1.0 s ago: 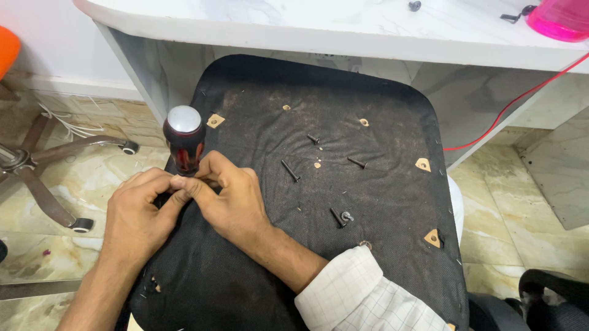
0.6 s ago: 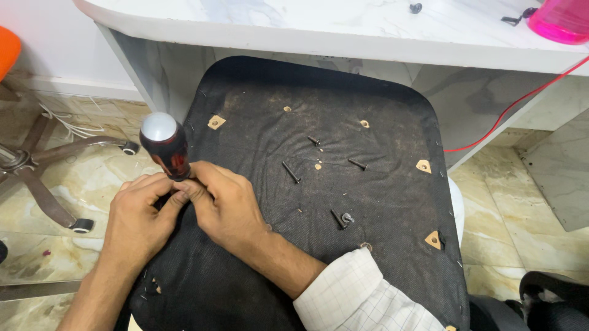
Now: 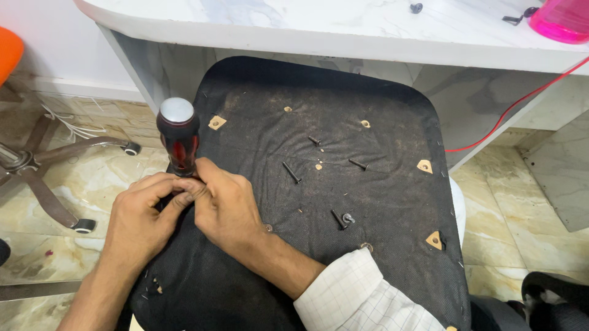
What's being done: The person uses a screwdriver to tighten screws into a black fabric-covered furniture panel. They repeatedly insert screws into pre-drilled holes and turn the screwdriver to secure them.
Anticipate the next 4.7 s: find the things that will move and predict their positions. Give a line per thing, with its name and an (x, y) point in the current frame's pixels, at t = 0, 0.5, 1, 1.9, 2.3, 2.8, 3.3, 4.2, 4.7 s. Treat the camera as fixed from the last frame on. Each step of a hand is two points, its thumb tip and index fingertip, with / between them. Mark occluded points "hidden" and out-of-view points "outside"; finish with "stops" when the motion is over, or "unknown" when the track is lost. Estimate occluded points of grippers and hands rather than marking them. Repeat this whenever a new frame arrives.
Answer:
red and black screwdriver: (180, 143) (186, 142) (199, 146) (217, 177) (224, 155) (232, 178) (232, 164) (287, 131) (312, 157)
left hand: (190, 195)/(187, 185) (194, 192)/(190, 183) (195, 192)/(188, 183) (195, 192)/(188, 188) (196, 193)/(192, 184) (198, 190)/(183, 188) (196, 189)/(195, 179) (276, 141)/(297, 153) (301, 166)/(327, 164)
right hand: (186, 178)/(191, 182) (189, 175)/(200, 178) (188, 177)/(194, 173) (181, 192)/(200, 152) (195, 176)/(230, 129) (190, 184)/(226, 137) (199, 178)/(238, 129) (296, 98)/(293, 95) (466, 57)/(452, 59)

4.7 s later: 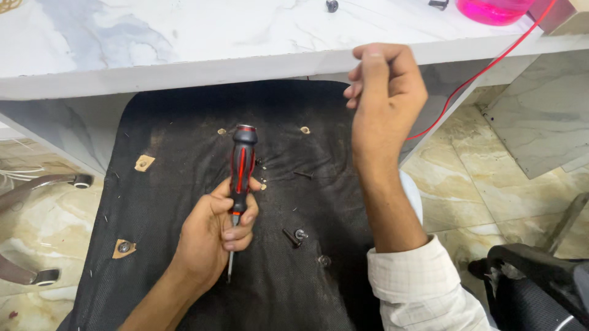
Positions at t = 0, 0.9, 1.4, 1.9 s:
red and black screwdriver: (240, 182) (227, 170) (244, 162) (230, 178)
left hand: (229, 195)/(259, 185) (262, 184)/(258, 163) (269, 191)/(254, 180) (270, 192)/(266, 182)
right hand: (373, 50)/(361, 54) (379, 13)/(380, 24) outside unknown

